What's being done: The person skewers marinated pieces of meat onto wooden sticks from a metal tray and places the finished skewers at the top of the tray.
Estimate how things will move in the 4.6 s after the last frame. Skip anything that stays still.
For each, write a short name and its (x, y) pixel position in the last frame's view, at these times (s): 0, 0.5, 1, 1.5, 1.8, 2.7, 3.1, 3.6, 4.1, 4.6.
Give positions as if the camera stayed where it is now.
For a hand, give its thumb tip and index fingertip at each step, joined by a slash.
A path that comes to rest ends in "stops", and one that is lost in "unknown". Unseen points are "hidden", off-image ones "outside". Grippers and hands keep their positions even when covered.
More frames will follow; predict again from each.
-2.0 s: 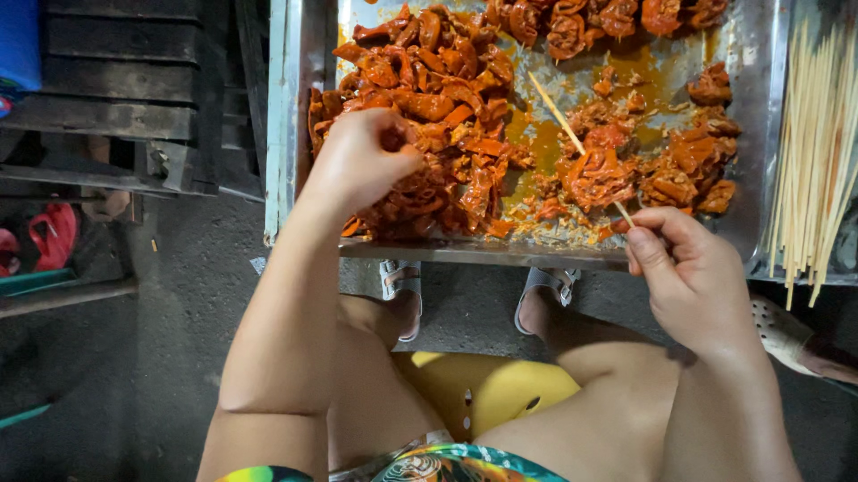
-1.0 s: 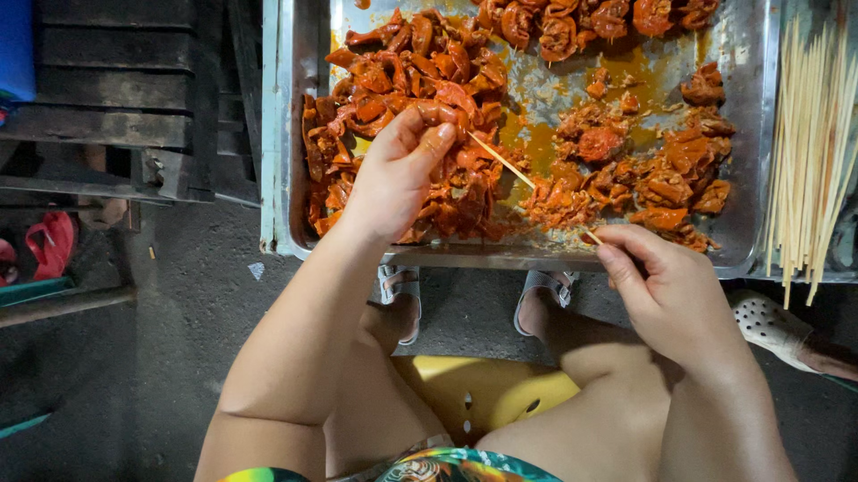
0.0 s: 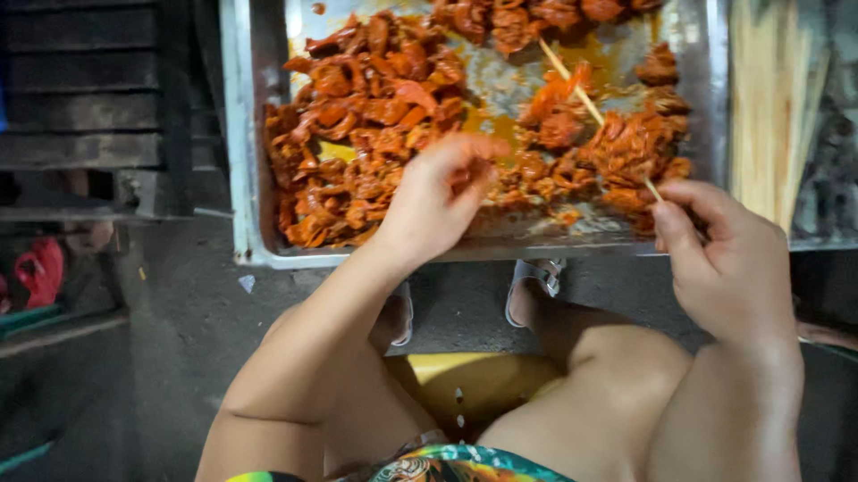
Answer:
wooden skewer loaded with meat: (619, 142) (638, 142) (566, 175) (547, 200) (548, 189) (541, 197) (565, 176) (541, 189) stops
small marinated meat piece: (563, 88) (583, 76) (505, 142) (481, 166) (489, 152) hidden hidden hidden hidden hidden
curled marinated meat piece: hidden (532, 142) (444, 134) (451, 132) (456, 134) (476, 138) (502, 123) (474, 136) (471, 146) (489, 163)
left hand: (490, 174)/(501, 156) (518, 159)/(520, 155) (426, 113)/(437, 97) (441, 127)/(450, 107) (440, 126)/(441, 110) (461, 133)/(469, 129) (479, 156)/(476, 137) (431, 131)/(437, 125) (441, 130)/(439, 117) (481, 177)/(485, 140)
right hand: (661, 209)/(665, 191) (678, 210)/(673, 194) (625, 233)/(620, 220) (600, 245)/(594, 228) (599, 240)/(593, 224) (591, 245)/(584, 230) (610, 234)/(601, 221) (592, 239)/(582, 231) (589, 241)/(588, 224) (587, 241)/(588, 222)

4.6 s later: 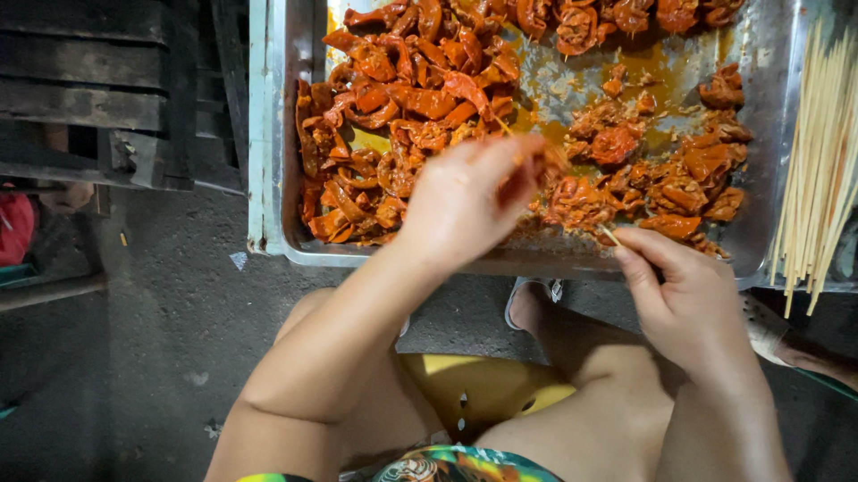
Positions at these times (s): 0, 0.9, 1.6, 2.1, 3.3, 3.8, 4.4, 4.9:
wooden skewer loaded with meat: (574, 198) (564, 191) (627, 142) (599, 153) (683, 131) (704, 130) (588, 181) (585, 178)
curled marinated meat piece: (542, 161) (542, 160) (608, 105) (577, 122) (666, 99) (688, 94) (566, 160) (560, 159)
thin marinated meat strip: hidden hidden (401, 57) (444, 67) (636, 79) (649, 72) (529, 154) (520, 160)
folded marinated meat piece: hidden hidden hidden hidden hidden (554, 152) (496, 109) (498, 110)
left hand: (529, 174)/(543, 136) (550, 170)/(559, 142) (408, 93)/(401, 78) (436, 80)/(444, 67) (548, 157)/(571, 92) (564, 159)/(574, 142) (477, 106)/(492, 83) (487, 107)/(482, 84)
right hand: (621, 251)/(623, 232) (615, 249)/(608, 236) (674, 217)/(666, 200) (648, 222)/(637, 207) (724, 220)/(728, 204) (735, 222)/(732, 205) (652, 245)/(645, 231) (647, 243)/(641, 225)

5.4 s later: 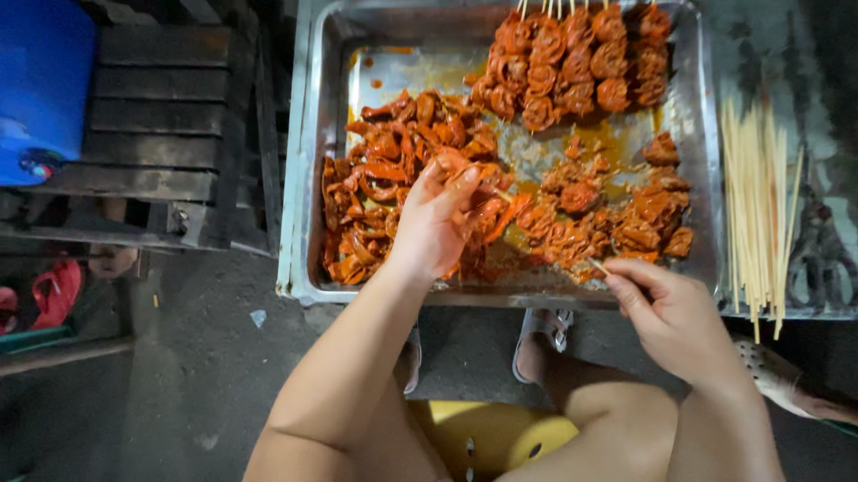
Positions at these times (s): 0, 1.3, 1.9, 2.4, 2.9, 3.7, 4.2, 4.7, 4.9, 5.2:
wooden skewer loaded with meat: (552, 232) (550, 227) (549, 223) (550, 216) (567, 207) (555, 211) (553, 220) (548, 222) (549, 219) (543, 213)
curled marinated meat piece: (536, 220) (536, 213) (536, 209) (540, 205) (560, 199) (547, 201) (542, 211) stops
folded marinated meat piece: (485, 187) (491, 183) (495, 192) (515, 189) (529, 174) (510, 178) (507, 183) (509, 192) (509, 182) (509, 184)
left hand: (468, 176)/(460, 170) (479, 174)/(474, 166) (494, 175)/(501, 168) (501, 192)/(516, 175) (512, 210)/(519, 186) (490, 178)/(483, 169) (489, 175)/(488, 164) (498, 187)/(504, 172) (506, 185)/(500, 143) (530, 203)/(526, 178)

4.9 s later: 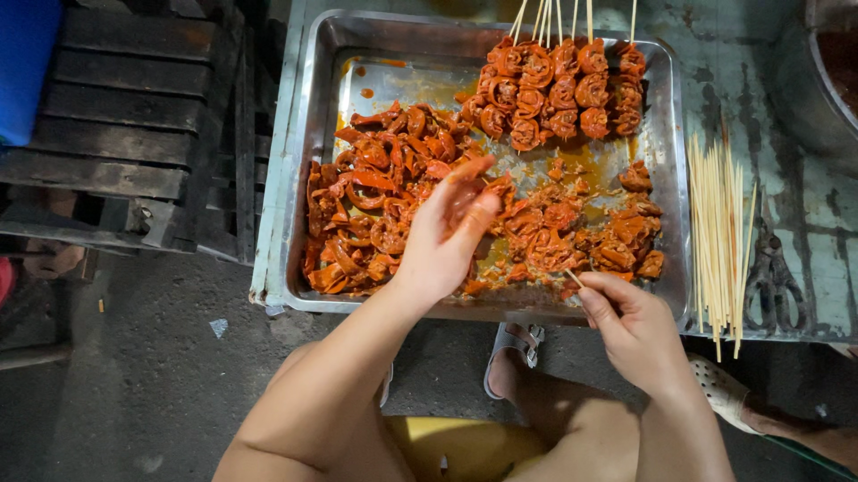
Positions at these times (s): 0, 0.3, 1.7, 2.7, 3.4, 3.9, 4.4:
wooden skewer loaded with meat: (528, 233) (522, 227) (682, 83) (649, 122) stops
thin wooden skewer: hidden hidden hidden hidden (803, 195) outside (789, 320)
left hand: (494, 199)/(488, 158) (514, 218)/(510, 193) (553, 290)/(564, 264) (557, 299)/(565, 273) (557, 295)/(562, 271) (556, 297)/(560, 271) (522, 270)/(542, 247)
right hand: (585, 295)/(577, 284) (579, 290)/(574, 276) (793, 33)/(784, 29) (731, 247)/(753, 244) (790, 228)/(799, 226) outside/(834, 216) (718, 361)/(685, 373)

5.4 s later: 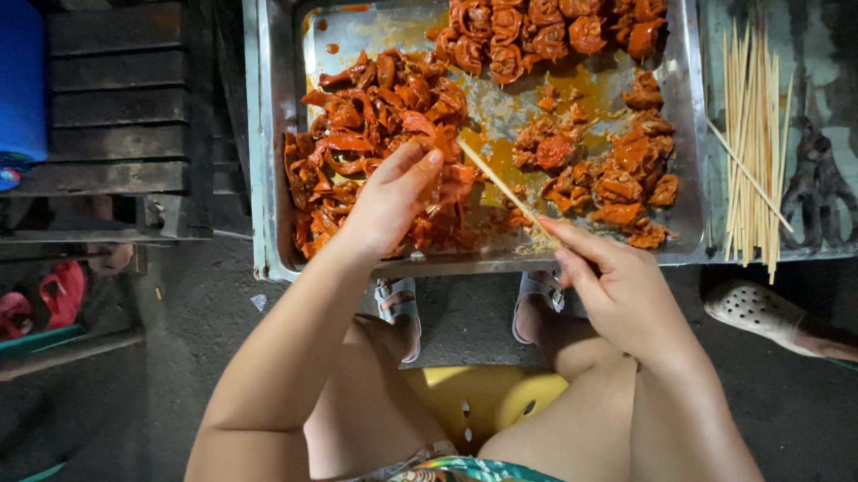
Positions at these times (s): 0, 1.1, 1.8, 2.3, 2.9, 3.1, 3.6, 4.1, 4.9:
thin wooden skewer: (507, 191) (550, 193) (626, 164) (586, 185) (576, 195) (575, 194) (571, 196) (571, 194) (576, 190)
thin marinated meat strip: (449, 147) (523, 154) (597, 140) (557, 164) (544, 178) (544, 177) (538, 177) (536, 175) (548, 164)
curled marinated meat piece: hidden hidden (512, 121) (518, 130) (521, 136) (523, 136) (526, 143) (526, 141) (536, 141)
left hand: (435, 160)/(450, 152) (490, 188)/(477, 119) (506, 125)/(511, 104) (502, 121)/(501, 104) (515, 122)/(516, 110) (514, 128)/(511, 114) (520, 134)/(517, 125) (513, 126)/(513, 121) (516, 149)/(521, 129)
right hand: (561, 258)/(547, 219) (594, 247)/(586, 213) (667, 245)/(670, 210) (636, 260)/(631, 226) (629, 265)/(620, 230) (628, 264)/(621, 231) (619, 262)/(613, 230) stops

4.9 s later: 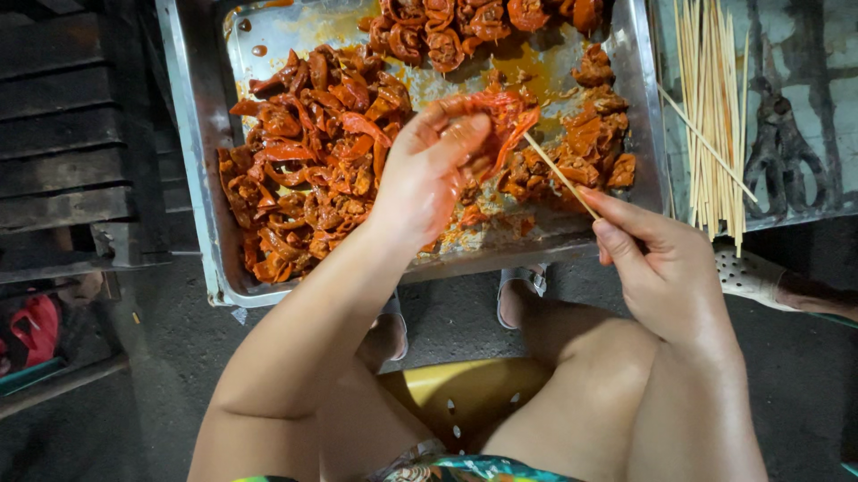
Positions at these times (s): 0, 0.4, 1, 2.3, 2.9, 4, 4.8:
thin wooden skewer: (547, 161) (540, 169) (532, 176) (511, 174) (502, 181) (546, 136) (529, 145)
thin marinated meat strip: (515, 137) (502, 150) (496, 159) (493, 159) (482, 158) (573, 178) (558, 186)
curled marinated meat piece: (497, 114) (489, 118) (489, 136) (464, 143) (461, 137) (564, 161) (547, 171)
left hand: (477, 124)/(481, 103) (462, 112)/(458, 97) (481, 128)/(485, 117) (442, 136)/(432, 119) (431, 130)/(450, 94) (349, 254)/(350, 187) (322, 181)/(298, 124)
right hand: (596, 227)/(588, 194) (591, 232)/(583, 199) (587, 237)/(576, 204) (573, 242)/(562, 210) (555, 238)/(544, 215) (587, 212)/(586, 206) (577, 218)/(576, 214)

